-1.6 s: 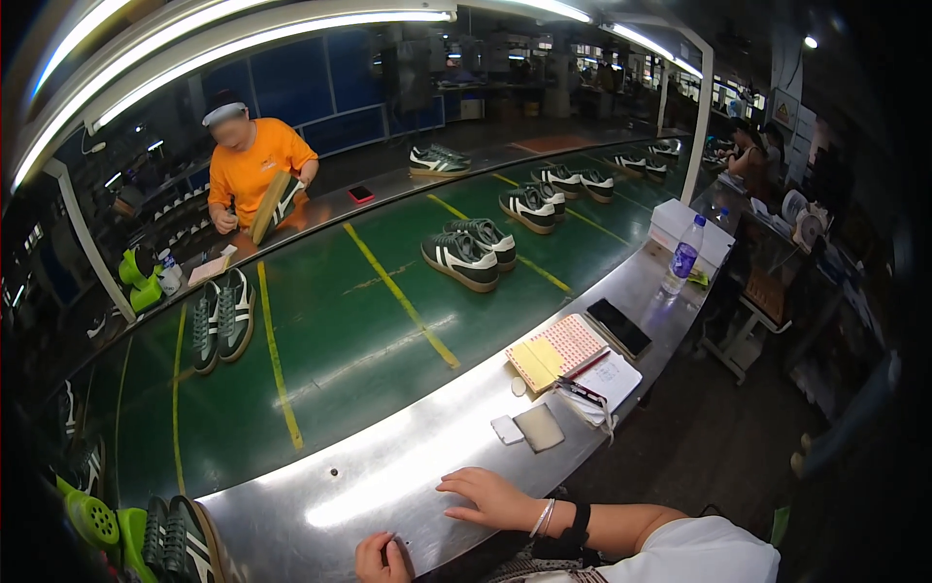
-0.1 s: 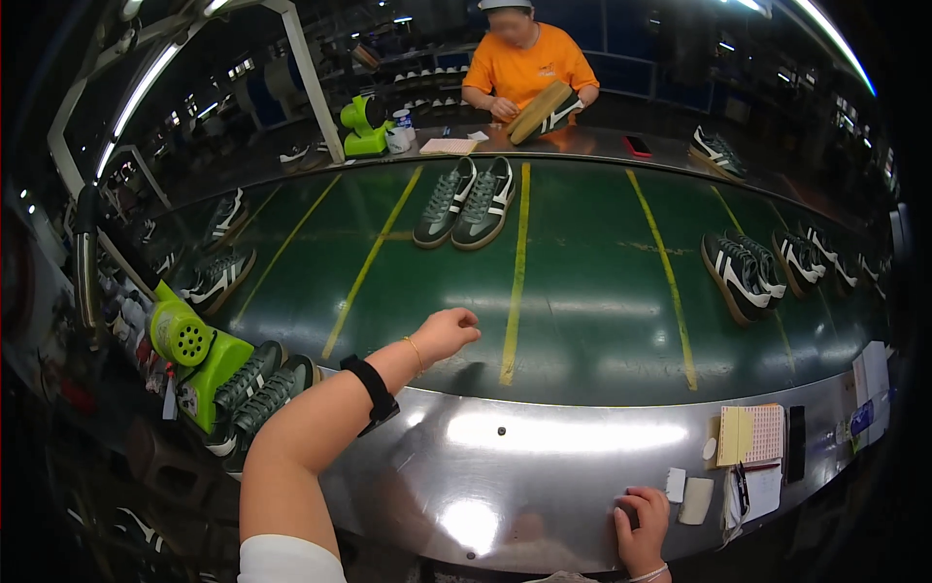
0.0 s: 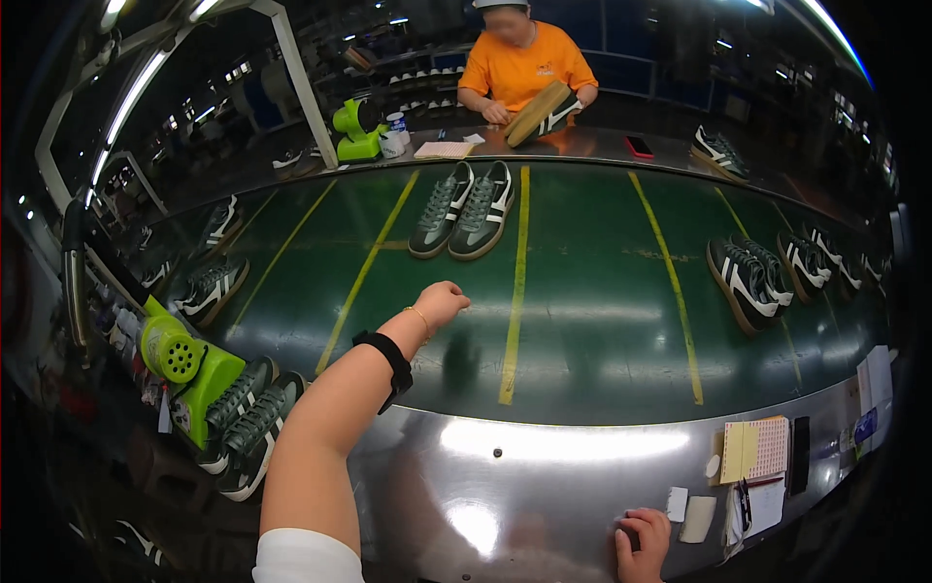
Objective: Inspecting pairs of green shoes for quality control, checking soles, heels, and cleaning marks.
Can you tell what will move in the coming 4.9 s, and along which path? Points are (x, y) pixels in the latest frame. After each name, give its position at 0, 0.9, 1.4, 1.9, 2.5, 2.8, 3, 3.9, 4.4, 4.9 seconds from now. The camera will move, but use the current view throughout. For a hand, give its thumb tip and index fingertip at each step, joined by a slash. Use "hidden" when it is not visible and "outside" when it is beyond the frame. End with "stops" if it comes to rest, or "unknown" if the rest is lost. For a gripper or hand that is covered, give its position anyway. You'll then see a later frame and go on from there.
green sneaker with white stripes: (482, 210) (538, 254) (519, 397) (519, 397) (588, 455) (593, 456) (605, 479) (582, 509) (591, 505) (599, 503)
green sneaker with white stripes: (441, 210) (441, 210) (441, 210) (517, 212) (508, 392) (493, 428) (474, 476) (484, 502) (477, 501) (479, 496)
left hand: (466, 303)/(460, 299) (479, 220)/(478, 224) (437, 231)/(429, 244) (492, 224)/(476, 215) (481, 397)/(481, 354) (459, 444)/(469, 403) (441, 518)/(461, 469) (458, 557)/(475, 513) (443, 562)/(466, 524) (444, 563)/(438, 529)
right hand: (623, 534)/(626, 524) (610, 533)/(613, 529) (607, 530)/(610, 525) (589, 535)/(595, 531) (606, 499)/(626, 468) (614, 491)/(623, 446) (598, 519)/(603, 483) (577, 545)/(573, 517) (579, 546)/(568, 522) (563, 569)/(613, 529)

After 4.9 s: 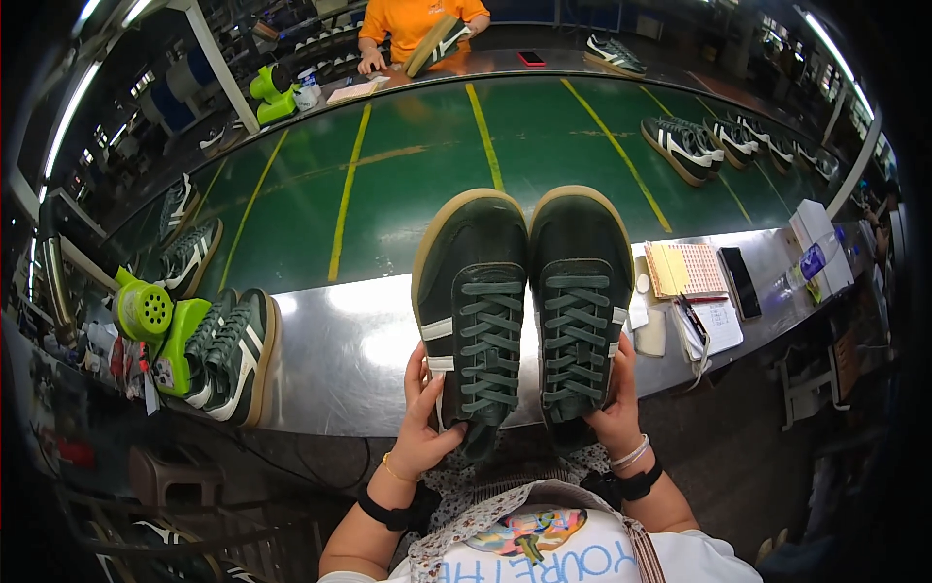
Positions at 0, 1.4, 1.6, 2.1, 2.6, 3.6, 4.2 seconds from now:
green sneaker with white stripes: (580, 310) (557, 395) (557, 395) (510, 363) (533, 325) (550, 326) (549, 317)
green sneaker with white stripes: (472, 316) (487, 349) (485, 349) (386, 315) (459, 349) (446, 344) (461, 320)
left hand: (462, 429)/(445, 373) (425, 408)/(426, 353) (425, 408)/(423, 352) (373, 397)/(352, 338) (435, 393)/(419, 355) (393, 345)/(422, 335) (424, 324)/(464, 309)
right hand: (574, 404)/(604, 345) (581, 260)/(558, 279) (583, 261)/(552, 281) (549, 402)/(538, 348) (546, 401)/(536, 376) (588, 318)/(562, 315) (572, 310)/(533, 306)

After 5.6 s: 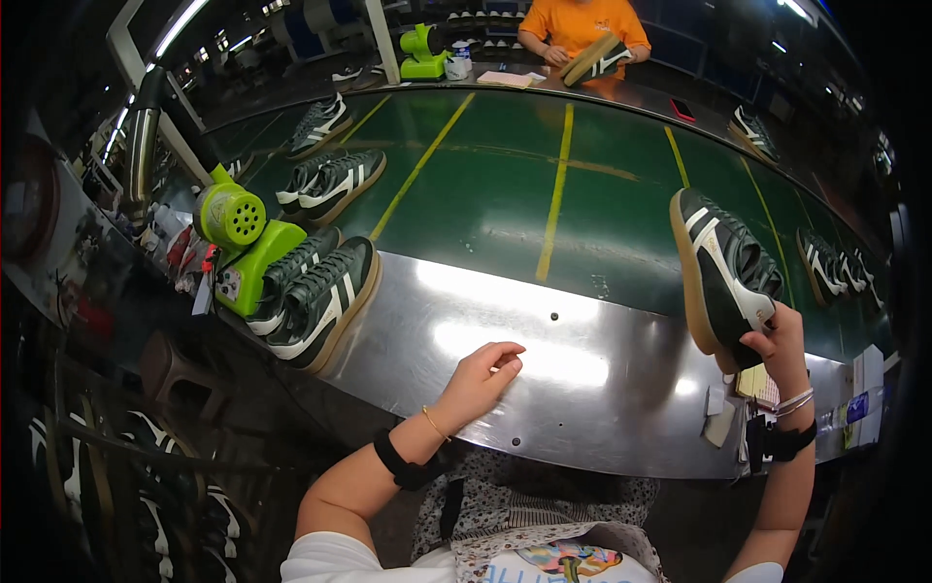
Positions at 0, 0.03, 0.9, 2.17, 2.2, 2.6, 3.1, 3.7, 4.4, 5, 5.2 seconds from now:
green sneaker with white stripes: (753, 274) (771, 259) (791, 254) stops
green sneaker with white stripes: (715, 278) (731, 264) (764, 235) stops
green sneaker with white stripes: (309, 181) (309, 181) (317, 173) (563, 377) (561, 378) (558, 384) (552, 382) (547, 384) (527, 373) stops
green sneaker with white stripes: (344, 187) (344, 187) (346, 192) (653, 402) (655, 406) (640, 414) (638, 415) (639, 417) (640, 418) (632, 429) (635, 425)
left hand: (513, 360)/(517, 347) (508, 352)/(512, 338) (300, 235)/(302, 216) (524, 411)/(528, 375) (519, 412)/(529, 380) (522, 419)/(534, 391) (515, 420)/(535, 398) (516, 424)/(529, 390) (501, 395)/(498, 343) (571, 417)/(569, 316) (571, 424)/(569, 321)
right hand: (738, 337)/(747, 309) (747, 315)/(759, 290) (633, 443)/(649, 429) (634, 440)/(645, 405) (636, 443)/(643, 409) (624, 445)/(623, 420) (628, 444)/(619, 422) (627, 452)/(615, 430) (643, 443)/(623, 421) (687, 419)/(708, 407) (692, 414)/(723, 401)

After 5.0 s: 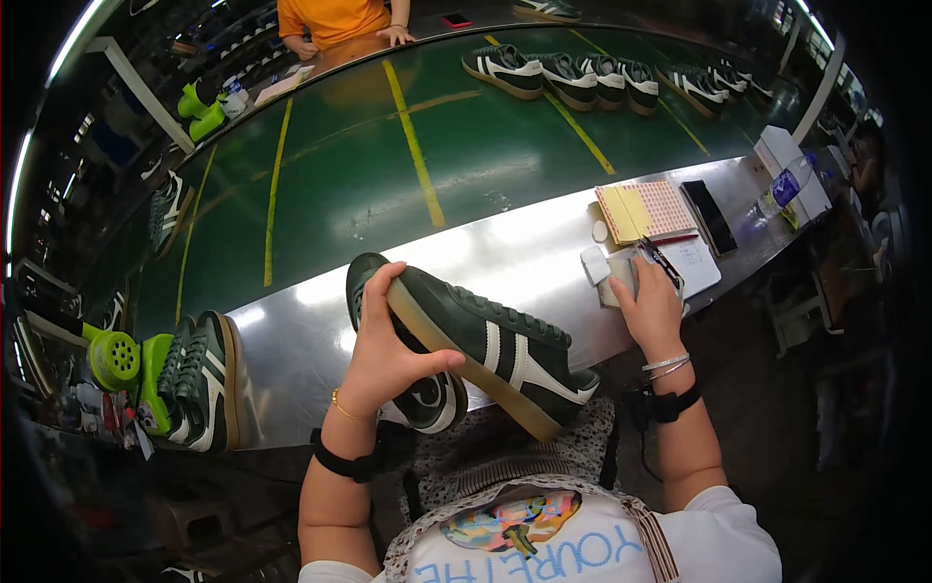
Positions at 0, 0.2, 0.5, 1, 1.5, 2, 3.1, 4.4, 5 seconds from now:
green sneaker with white stripes: (492, 350) (493, 351) (489, 351) (472, 346) (475, 348) (486, 351) (492, 353) (472, 354) (477, 357)
beige crepe cleaning block: (617, 280) (625, 275) (584, 298) (488, 314) (519, 358) (583, 289) (587, 301) stops
small round white eraser: (600, 230) (600, 230) (600, 230) (600, 230) (600, 230) (600, 230) (603, 215) (426, 297) (436, 308)
left hand: (462, 362)/(401, 266) (466, 367)/(405, 270) (465, 374)/(400, 273) (470, 375)/(407, 275) (469, 377)/(407, 277) (474, 378)/(400, 270) (479, 374)/(406, 268) (484, 383)/(419, 279) (485, 379)/(416, 278)
right hand: (608, 291)/(624, 267) (615, 283)/(639, 253) (589, 299)/(600, 275) (483, 326)/(502, 312) (508, 357)/(527, 339) (573, 292)/(579, 274) (611, 235)/(611, 234) (430, 295)/(457, 299) (439, 303)/(463, 307)

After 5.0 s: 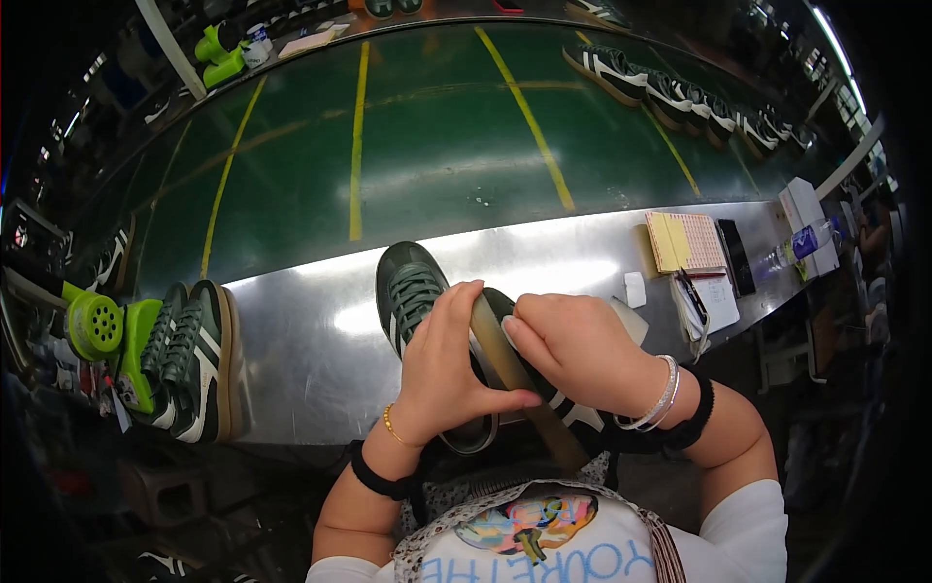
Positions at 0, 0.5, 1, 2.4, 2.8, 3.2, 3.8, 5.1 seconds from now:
green sneaker with white stripes: (533, 379) (532, 379) (533, 382) (532, 386) (530, 385) (527, 389) (538, 391) (553, 334)
small round white eraser: (508, 326) (506, 319) (504, 301) (501, 290) (520, 335) (583, 308) (635, 284) (632, 294)
left hand: (534, 400)/(476, 284) (530, 396)/(474, 279) (532, 392)/(476, 279) (530, 390)/(476, 279) (526, 389)/(470, 277) (516, 394)/(451, 274) (513, 393)/(456, 275) (439, 417)/(436, 375)
right hand: (507, 320)/(526, 324) (506, 311)/(524, 320) (502, 299)/(519, 305) (493, 282)/(509, 293) (515, 322)/(533, 328) (460, 261)/(474, 274) (619, 297)/(624, 266) (577, 382)/(542, 373)

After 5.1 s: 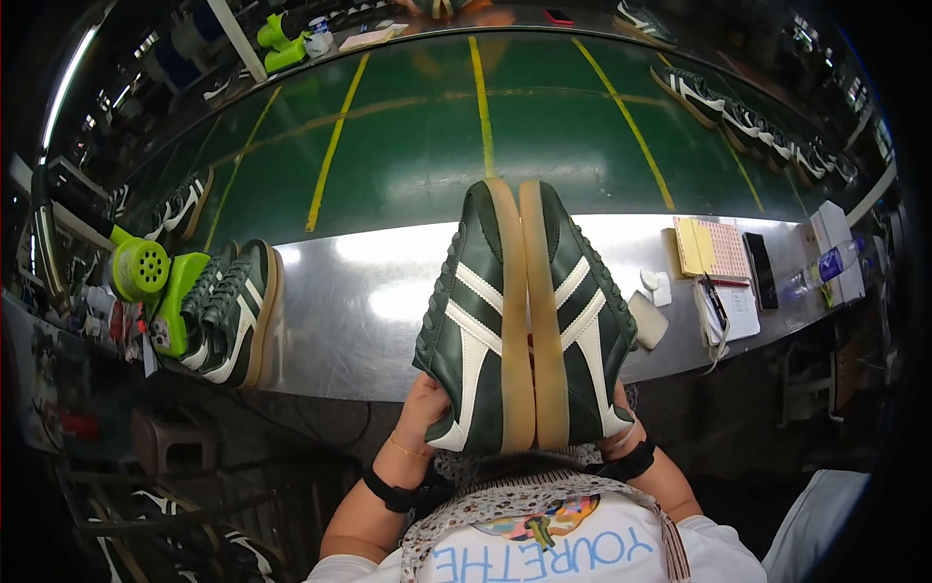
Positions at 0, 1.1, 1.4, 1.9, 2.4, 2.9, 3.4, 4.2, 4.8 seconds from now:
green sneaker with white stripes: (473, 318) (478, 286) (469, 283) (461, 308) (454, 313) (436, 293) (481, 297) (480, 327) (479, 318)
green sneaker with white stripes: (577, 316) (579, 289) (580, 283) (542, 305) (552, 313) (575, 292) (555, 293) (544, 284) (544, 284)
left hand: (461, 382)/(463, 345) (472, 404)/(448, 335) (448, 388)/(454, 333) (461, 371)/(438, 317) (415, 321)/(427, 306) (408, 302)/(448, 290) (436, 303)/(442, 280) (459, 265)/(474, 238) (464, 249)/(463, 234)
right hand: (594, 365)/(563, 354) (561, 392)/(608, 315) (583, 380)/(609, 317) (554, 369)/(569, 308) (608, 317)/(597, 295) (610, 295)/(568, 288) (598, 294)/(581, 282) (490, 397)/(497, 363) (492, 399)/(503, 366)

